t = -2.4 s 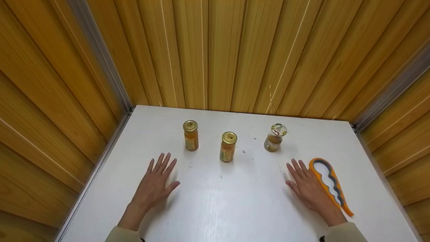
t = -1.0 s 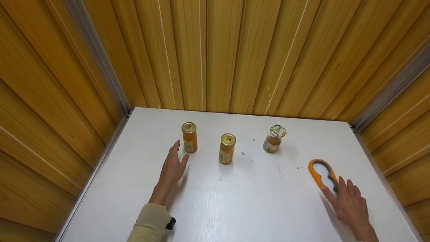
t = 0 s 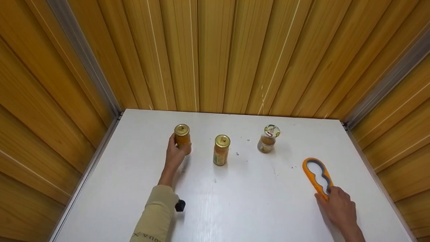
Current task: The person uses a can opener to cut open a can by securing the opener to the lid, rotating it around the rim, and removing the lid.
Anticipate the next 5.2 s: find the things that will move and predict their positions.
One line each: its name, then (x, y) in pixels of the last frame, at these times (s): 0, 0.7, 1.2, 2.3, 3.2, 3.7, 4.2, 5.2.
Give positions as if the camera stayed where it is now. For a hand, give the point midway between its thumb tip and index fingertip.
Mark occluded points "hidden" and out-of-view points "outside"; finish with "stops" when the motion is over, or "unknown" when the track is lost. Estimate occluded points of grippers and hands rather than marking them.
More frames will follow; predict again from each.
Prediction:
orange and grey jar opener: (320, 179) (320, 179) (320, 179) (312, 166) (285, 168) (263, 174) (252, 185) (251, 189)
slim glass jar with orange contents: (183, 141) (183, 140) (183, 143) (190, 170) (228, 193) (245, 196) stops
round gold metal lid: (181, 130) (182, 129) (182, 132) (189, 160) (231, 185) (247, 188) (252, 186) (251, 187)
left hand: (186, 140) (188, 137) (188, 140) (195, 165) (236, 192) (253, 196) (258, 197) (259, 195)
right hand: (327, 195) (326, 197) (329, 195) (320, 183) (294, 186) (277, 192) (267, 202) (263, 202)

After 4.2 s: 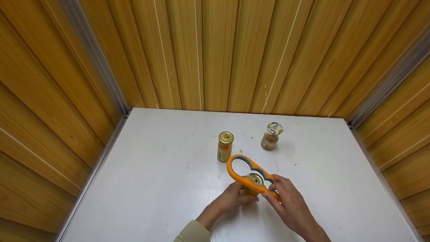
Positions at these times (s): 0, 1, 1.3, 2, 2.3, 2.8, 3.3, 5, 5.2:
orange and grey jar opener: (253, 177) (253, 181) (253, 182) (251, 181) (252, 181) (252, 181) (253, 183) (250, 185) (254, 181)
slim glass jar with orange contents: (250, 190) (249, 192) (249, 192) (249, 194) (249, 194) (249, 193) (249, 194) (248, 196) (244, 197)
left hand: (261, 191) (261, 190) (261, 190) (259, 190) (260, 190) (263, 191) (262, 193) (250, 199) (252, 200)
right hand: (269, 196) (265, 196) (268, 191) (269, 198) (272, 199) (273, 197) (276, 191) (268, 183) (271, 181)

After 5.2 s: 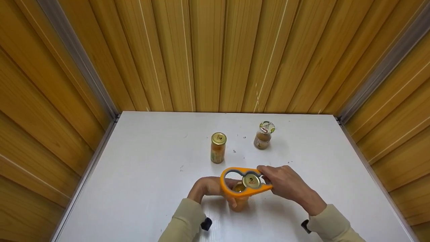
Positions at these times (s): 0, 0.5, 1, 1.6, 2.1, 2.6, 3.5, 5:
orange and grey jar opener: (248, 182) (258, 179) (261, 177) (267, 176) (268, 176) (268, 174) (270, 174) (265, 177)
slim glass jar with orange contents: (239, 198) (222, 198) (204, 189) (179, 171) (175, 158) (173, 145) stops
round gold metal lid: (251, 181) (261, 179) (264, 177) (270, 176) (272, 176) (271, 174) (273, 174) (268, 177)
left hand: (247, 200) (231, 201) (212, 189) (185, 169) (179, 156) (177, 144) (177, 142) (189, 157)
right hand: (265, 180) (274, 180) (278, 178) (283, 178) (285, 178) (284, 177) (287, 177) (282, 178)

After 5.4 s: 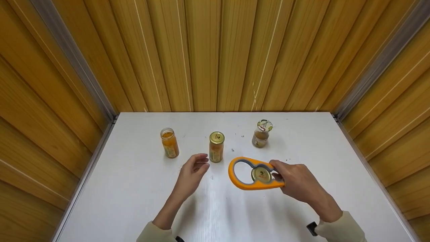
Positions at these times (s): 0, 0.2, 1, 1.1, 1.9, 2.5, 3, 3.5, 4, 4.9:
orange and grey jar opener: (258, 174) (254, 176) (246, 189) (246, 190) (244, 197) (244, 194) (253, 189) (260, 186) (264, 184) (267, 183)
round gold metal lid: (261, 175) (258, 176) (250, 188) (249, 190) (247, 196) (243, 196) (228, 204) (196, 190) (164, 173) (157, 165)
left hand: (212, 162) (223, 168) (245, 184) (245, 185) (247, 193) (244, 195) (232, 200) (199, 187) (166, 173) (160, 170)
right hand: (276, 175) (272, 176) (264, 188) (263, 189) (260, 195) (260, 194) (267, 191) (274, 190) (278, 188) (281, 188)

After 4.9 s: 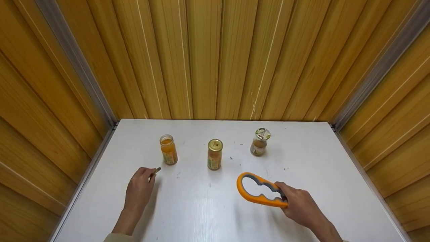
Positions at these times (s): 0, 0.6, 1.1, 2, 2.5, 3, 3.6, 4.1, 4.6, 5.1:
orange and grey jar opener: (265, 192) (265, 193) (267, 193) (270, 191) (275, 186) (281, 182) (283, 177) (283, 174) (281, 170) (280, 169)
round gold metal lid: (155, 171) (164, 174) stops
left hand: (158, 176) (167, 177) (169, 181) (171, 183) (168, 182) (162, 174) (170, 167) (187, 161) (201, 154) (212, 153)
right hand: (279, 197) (280, 198) (282, 199) (285, 198) (290, 194) (296, 190) (298, 186) (298, 183) (297, 179) (296, 177)

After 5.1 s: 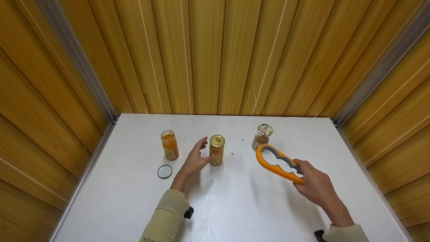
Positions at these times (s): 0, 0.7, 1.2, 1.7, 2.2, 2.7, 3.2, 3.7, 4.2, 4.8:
orange and grey jar opener: (282, 165) (280, 166) (280, 166) (279, 164) (276, 163) (266, 165) (246, 175) (237, 182) stops
slim orange-filled jar with gold lid: (216, 151) (217, 150) (217, 150) (217, 151) (220, 160) (225, 175) (231, 184) (235, 190) stops
left hand: (214, 148) (222, 147) (225, 147) (226, 148) (228, 158) (234, 174) (241, 187) (246, 193) stops
right hand: (298, 174) (296, 174) (296, 174) (296, 173) (292, 172) (282, 172) (261, 180) (253, 186) (253, 189) (255, 195)

